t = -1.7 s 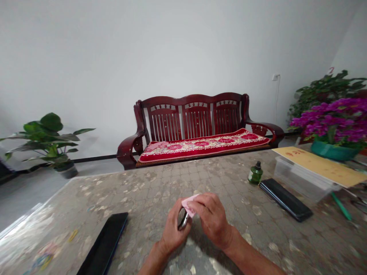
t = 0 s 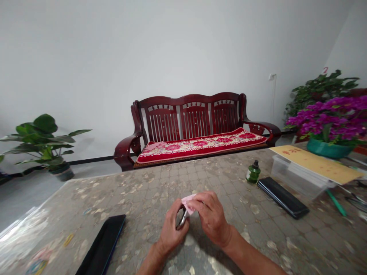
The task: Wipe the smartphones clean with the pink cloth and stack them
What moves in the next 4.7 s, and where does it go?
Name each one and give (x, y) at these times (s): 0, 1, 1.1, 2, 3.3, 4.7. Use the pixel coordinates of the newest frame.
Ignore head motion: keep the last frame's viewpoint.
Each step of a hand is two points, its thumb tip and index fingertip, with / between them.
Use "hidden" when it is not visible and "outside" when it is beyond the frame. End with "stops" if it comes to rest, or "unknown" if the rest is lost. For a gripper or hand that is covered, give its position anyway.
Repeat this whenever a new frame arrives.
black smartphone with silver edge: (182, 218) (187, 226) (187, 224) (185, 206) hidden (190, 222)
small pink cloth: (189, 203) (196, 220) (195, 218) (193, 213) (180, 209) (182, 196)
left hand: (187, 219)/(190, 204) (193, 230)/(199, 213) (192, 228)/(197, 211) (177, 189)/(187, 190) unknown
right hand: (196, 208)/(188, 206) (199, 221)/(198, 225) (199, 220)/(196, 224) (195, 224)/(188, 221) (186, 212)/(176, 211) (188, 196)/(179, 195)

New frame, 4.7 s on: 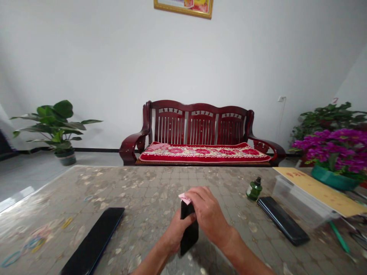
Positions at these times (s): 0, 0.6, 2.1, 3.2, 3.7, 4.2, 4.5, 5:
small pink cloth: (185, 198) (194, 192) (198, 196) (187, 207) (189, 201) (185, 200) (187, 201) (191, 202)
left hand: (199, 214)/(197, 204) (195, 209)/(196, 204) (188, 203)/(188, 194) (186, 253)/(189, 223) (189, 253)/(190, 233) (190, 250)/(191, 241) (188, 249)/(190, 242) (188, 249)/(192, 233)
right hand: (191, 200)/(183, 197) (198, 196)/(190, 193) (200, 198)/(197, 195) (192, 205)/(187, 207) (193, 200)/(189, 204) (189, 200)/(185, 206) (191, 202)/(187, 207) (195, 202)/(191, 207)

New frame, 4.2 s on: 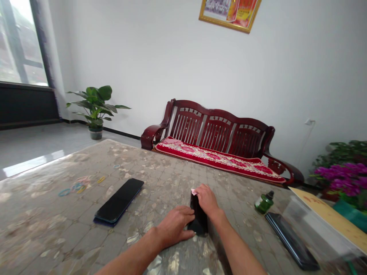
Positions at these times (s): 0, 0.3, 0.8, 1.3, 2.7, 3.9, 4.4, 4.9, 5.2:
small pink cloth: (194, 192) (196, 193) (199, 195) (200, 202) (195, 205) (197, 203) (196, 208) (195, 209) (196, 200)
right hand: (198, 193)/(193, 197) (200, 195)/(195, 199) (204, 196)/(198, 200) (204, 202)/(199, 205) (199, 204)/(196, 208) (202, 204)/(198, 208) (202, 208)/(197, 212) (201, 211)/(197, 214) (201, 203)/(196, 206)

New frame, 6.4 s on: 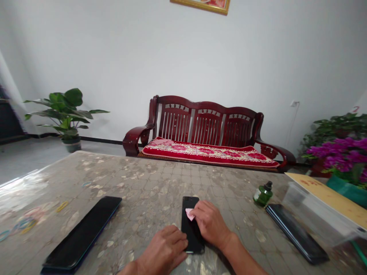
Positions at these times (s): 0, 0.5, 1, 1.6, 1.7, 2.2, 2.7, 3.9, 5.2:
black smartphone with silver edge: (192, 224) (192, 223) (192, 223) (192, 223) (192, 223) (190, 224) (188, 210) (184, 212) (185, 211)
small pink cloth: (190, 214) (187, 211) (190, 220) (207, 201) (208, 199) (208, 194) (205, 195) (186, 207) (198, 204)
left hand: (192, 252)/(190, 250) (192, 252)/(188, 252) (191, 252)/(189, 252) (176, 223)/(189, 222) (175, 217)/(196, 214) (179, 218)/(197, 205) (173, 222)/(176, 206) (176, 225)/(182, 207) (174, 224)/(180, 208)
right hand: (196, 214)/(191, 218) (193, 213)/(188, 217) (196, 220)/(191, 225) (209, 201)/(206, 200) (210, 199)/(207, 197) (210, 194)/(207, 192) (207, 196)/(204, 196) (190, 208)/(187, 211) (202, 207)/(197, 209)

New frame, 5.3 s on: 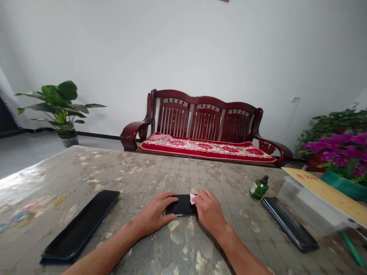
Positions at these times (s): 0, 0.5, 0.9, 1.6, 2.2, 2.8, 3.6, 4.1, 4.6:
small pink cloth: (193, 199) (193, 203) (193, 205) (188, 209) (195, 197) (194, 194) (190, 197) (194, 196) (195, 197)
right hand: (197, 202)/(193, 205) (196, 205)/(192, 208) (195, 207)/(192, 211) (193, 212)/(190, 215) (197, 199)/(194, 202) (196, 197)/(193, 200) (194, 200)/(190, 202) (197, 199)/(193, 201) (196, 199)/(193, 202)

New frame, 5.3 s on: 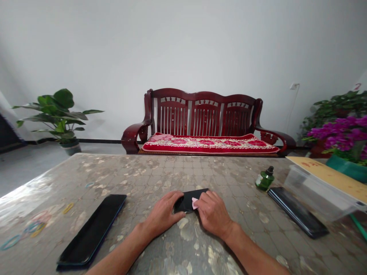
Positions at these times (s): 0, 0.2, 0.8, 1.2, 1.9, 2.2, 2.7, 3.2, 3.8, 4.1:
small pink cloth: (195, 203) (199, 198) (198, 200) (198, 202) (197, 201) (195, 204) (193, 200) (194, 204) (195, 204) (201, 193)
right hand: (199, 204)/(197, 207) (201, 199)/(199, 203) (199, 202)/(198, 206) (200, 203)/(199, 208) (200, 202)/(199, 206) (198, 204)/(197, 207) (198, 200)/(195, 204) (198, 205)/(196, 208) (199, 205)/(198, 208) (203, 193)/(200, 197)

